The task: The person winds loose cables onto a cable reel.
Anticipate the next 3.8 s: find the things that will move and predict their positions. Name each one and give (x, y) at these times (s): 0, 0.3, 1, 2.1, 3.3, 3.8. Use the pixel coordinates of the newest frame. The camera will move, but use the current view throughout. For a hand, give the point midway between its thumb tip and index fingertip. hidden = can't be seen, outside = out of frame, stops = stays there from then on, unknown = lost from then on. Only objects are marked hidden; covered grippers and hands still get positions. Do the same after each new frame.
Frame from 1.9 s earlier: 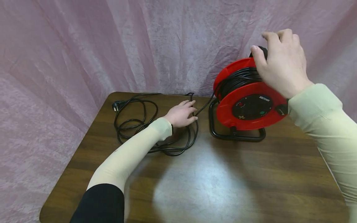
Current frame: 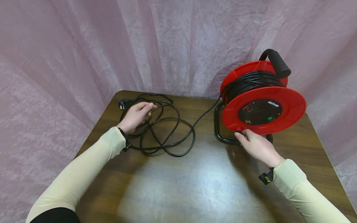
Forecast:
left hand: (153, 106) (132, 102) (118, 104) (127, 100) (107, 74) (104, 72)

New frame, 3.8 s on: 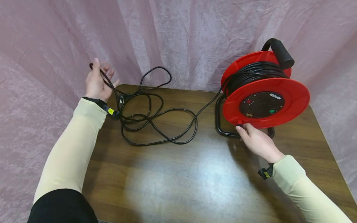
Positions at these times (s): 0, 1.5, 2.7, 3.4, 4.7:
black power cable with plug: (152, 113) (157, 120) stops
left hand: (101, 65) (144, 112) (147, 103) (145, 74) (159, 126)

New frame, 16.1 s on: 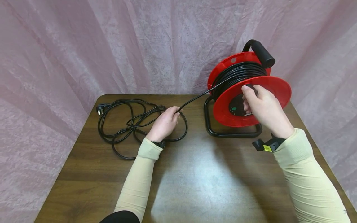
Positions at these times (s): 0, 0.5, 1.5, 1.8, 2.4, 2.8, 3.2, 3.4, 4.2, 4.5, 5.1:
black power cable with plug: (141, 126) (140, 126) (140, 125) (140, 125) (140, 124) (141, 122) (141, 122) (142, 121) (142, 119) stops
left hand: (179, 113) (179, 114) (181, 114) (181, 115) (175, 119) (172, 116) (172, 115) (173, 115) (176, 115) (174, 117) (175, 120)
right hand: (241, 94) (250, 92) (265, 92) (269, 92) (273, 94) (277, 96) (280, 100) (281, 101) (280, 110) (280, 110) (277, 116)

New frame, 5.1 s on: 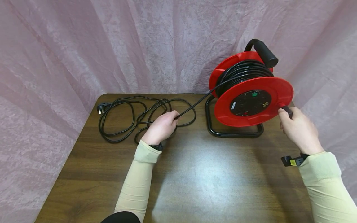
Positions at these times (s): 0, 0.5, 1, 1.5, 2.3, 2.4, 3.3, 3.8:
left hand: (177, 118) (181, 122) (179, 125) (178, 125) (169, 114) stops
right hand: (279, 115) (273, 120) (268, 123) (261, 125) (256, 126) (256, 126) (245, 126) unknown

